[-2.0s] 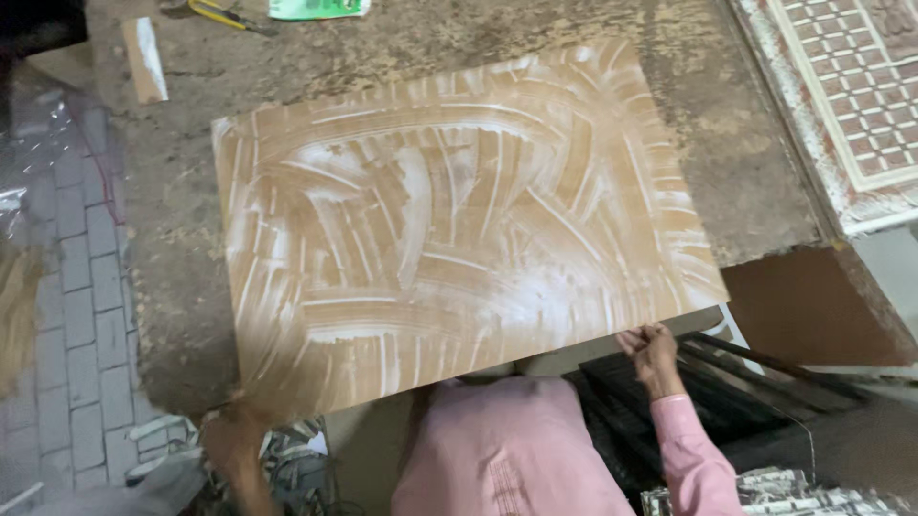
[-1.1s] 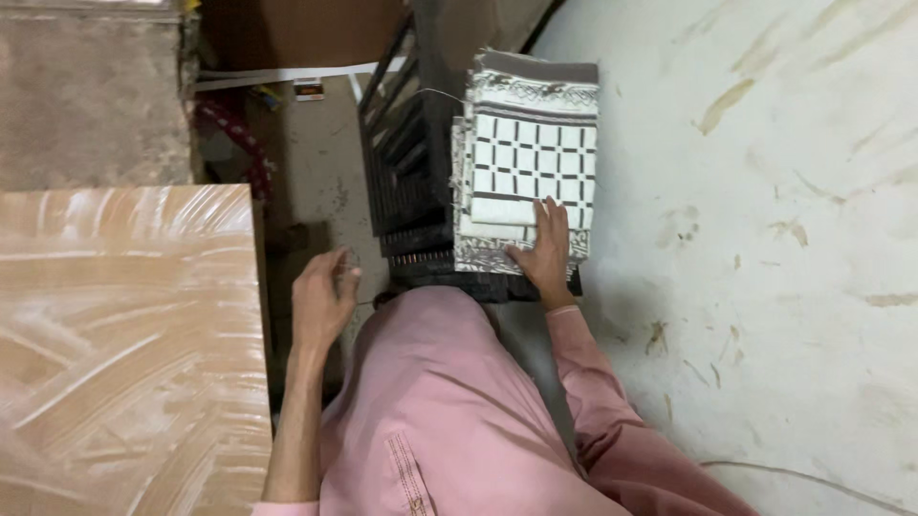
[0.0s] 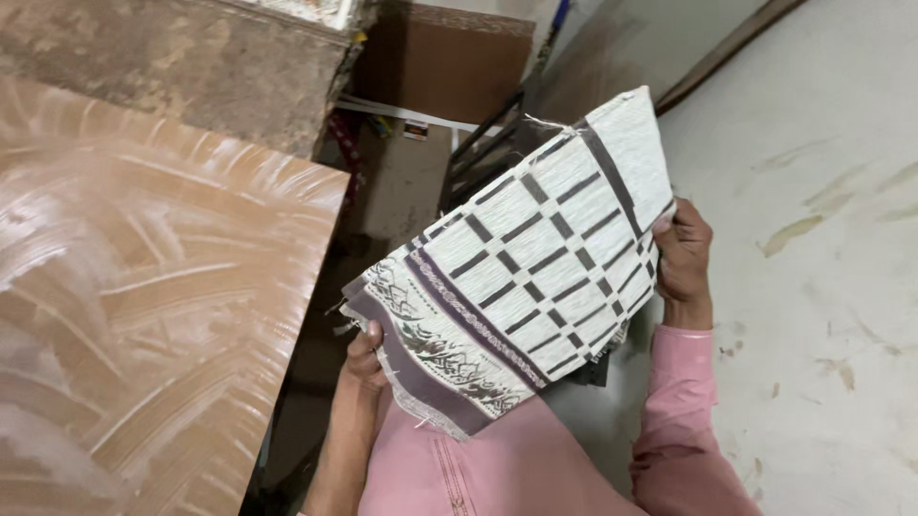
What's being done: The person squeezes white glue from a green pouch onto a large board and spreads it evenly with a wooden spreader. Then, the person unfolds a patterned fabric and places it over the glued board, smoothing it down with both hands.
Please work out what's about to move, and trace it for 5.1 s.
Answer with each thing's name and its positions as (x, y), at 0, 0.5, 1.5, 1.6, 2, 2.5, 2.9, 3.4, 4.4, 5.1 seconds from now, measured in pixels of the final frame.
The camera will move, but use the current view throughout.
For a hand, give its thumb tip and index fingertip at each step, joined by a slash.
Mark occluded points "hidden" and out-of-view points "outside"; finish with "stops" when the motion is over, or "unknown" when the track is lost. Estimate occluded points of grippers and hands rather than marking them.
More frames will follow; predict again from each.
patterned calligraphy fabric: (516, 265) (417, 305) (413, 350) (430, 349) (510, 348) (496, 343) (426, 296) (360, 327) (360, 338) (289, 350)
left hand: (374, 311)/(406, 287) (441, 327)/(448, 302) (291, 347)/(287, 326) (279, 365)/(275, 337) (357, 359)/(339, 312) (408, 342)/(403, 342) (409, 338)/(414, 325) (372, 344)/(356, 337) outside outside
right hand: (659, 221)/(652, 201) (429, 413)/(464, 303) (505, 321)/(492, 299) (549, 292)/(540, 262) (628, 343)/(595, 288) (517, 323)/(494, 274) (424, 354)/(439, 276) (391, 360)/(380, 307) (494, 144)/(491, 141) (458, 20)/(451, 44)

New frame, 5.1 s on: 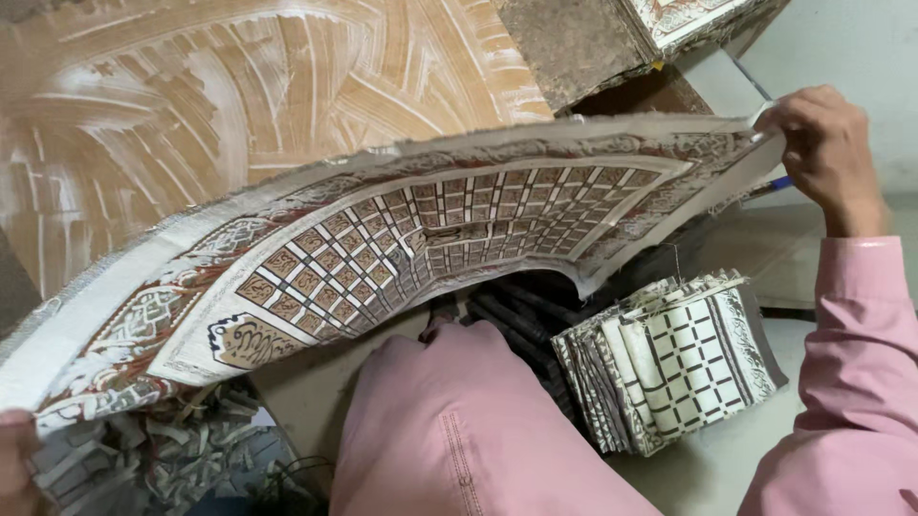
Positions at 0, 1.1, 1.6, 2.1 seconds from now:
patterned calligraphy fabric: (445, 229) (391, 304) (493, 310) (365, 170)
right hand: (802, 118)/(776, 129) (671, 147)/(639, 131) (725, 122)/(713, 109) outside

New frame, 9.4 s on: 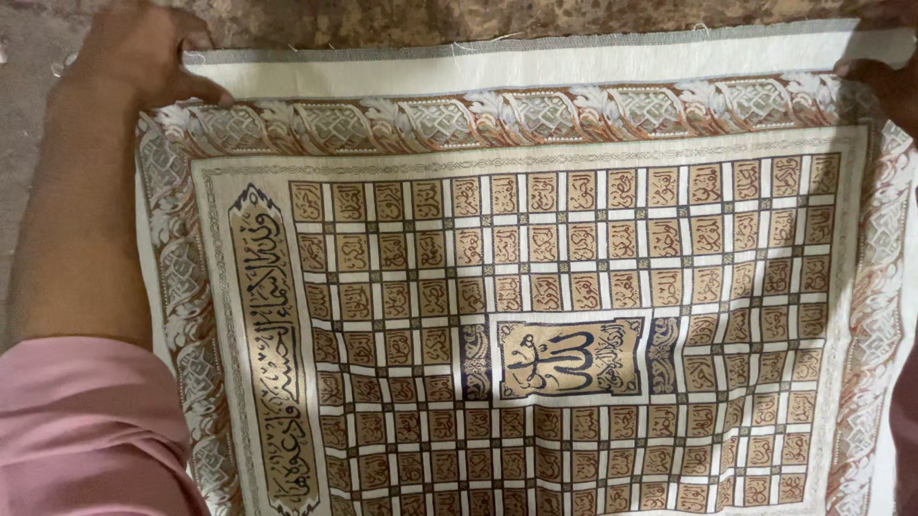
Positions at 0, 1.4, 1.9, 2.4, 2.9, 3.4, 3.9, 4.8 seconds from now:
left hand: (224, 106)/(206, 44) (410, 95)/(404, 32) (407, 109)/(398, 47) (414, 114)/(415, 42) (414, 107)/(417, 37) (422, 96)/(407, 45) (430, 94)/(413, 37) (309, 104)/(294, 28)
right hand: (818, 54)/(851, 14) (629, 89)/(646, 30) (629, 88)/(646, 31) (619, 98)/(608, 31) (623, 91)/(617, 26) unknown

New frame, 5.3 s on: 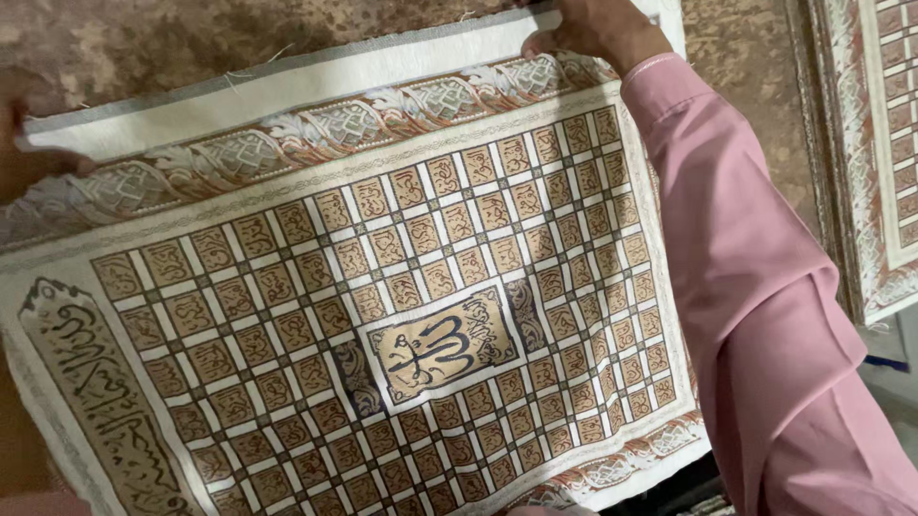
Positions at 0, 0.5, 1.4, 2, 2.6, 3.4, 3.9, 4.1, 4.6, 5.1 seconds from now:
patterned calligraphy fabric: (439, 345) (444, 331) (440, 314) (438, 321) (435, 345) (319, 423) (284, 412) (293, 405) (303, 459) (305, 474)
left hand: (144, 157)/(96, 94) (80, 161)/(31, 115) outside outside outside outside outside outside outside outside

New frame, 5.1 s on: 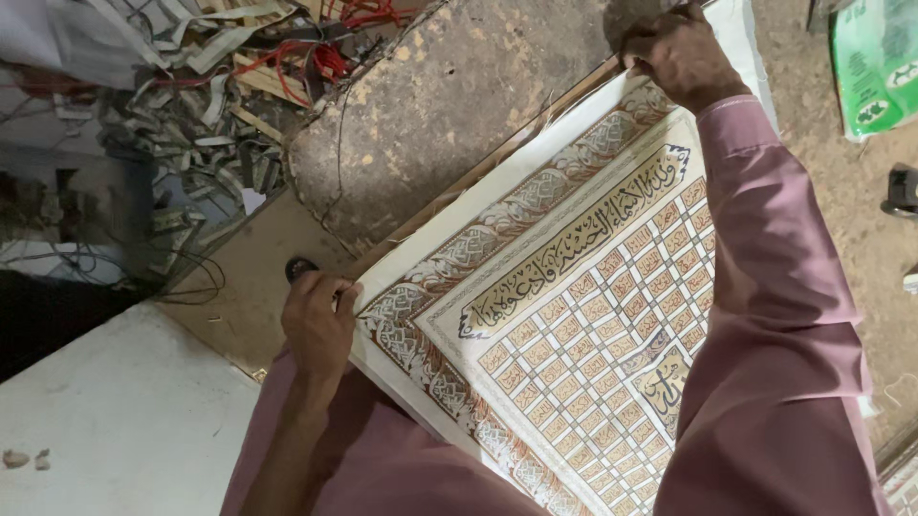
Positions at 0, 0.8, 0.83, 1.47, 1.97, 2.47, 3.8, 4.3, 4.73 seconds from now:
patterned calligraphy fabric: (660, 384) (663, 383) (662, 384) (670, 387) (667, 381) (659, 382) (650, 363) (659, 362) (656, 378)
left hand: (357, 288)/(345, 288) (374, 289)/(353, 282) (373, 287)/(353, 281) (369, 285)/(353, 283) (361, 276)/(345, 273) (356, 265)/(343, 267) (331, 279)/(325, 281) (339, 270)/(329, 269) (346, 266)/(341, 264)
right hand: (627, 57)/(631, 64) (638, 75)/(640, 52) (637, 74)/(640, 53) (632, 47)/(646, 48) (632, 32)/(681, 18) (635, 39)/(653, 27) unknown

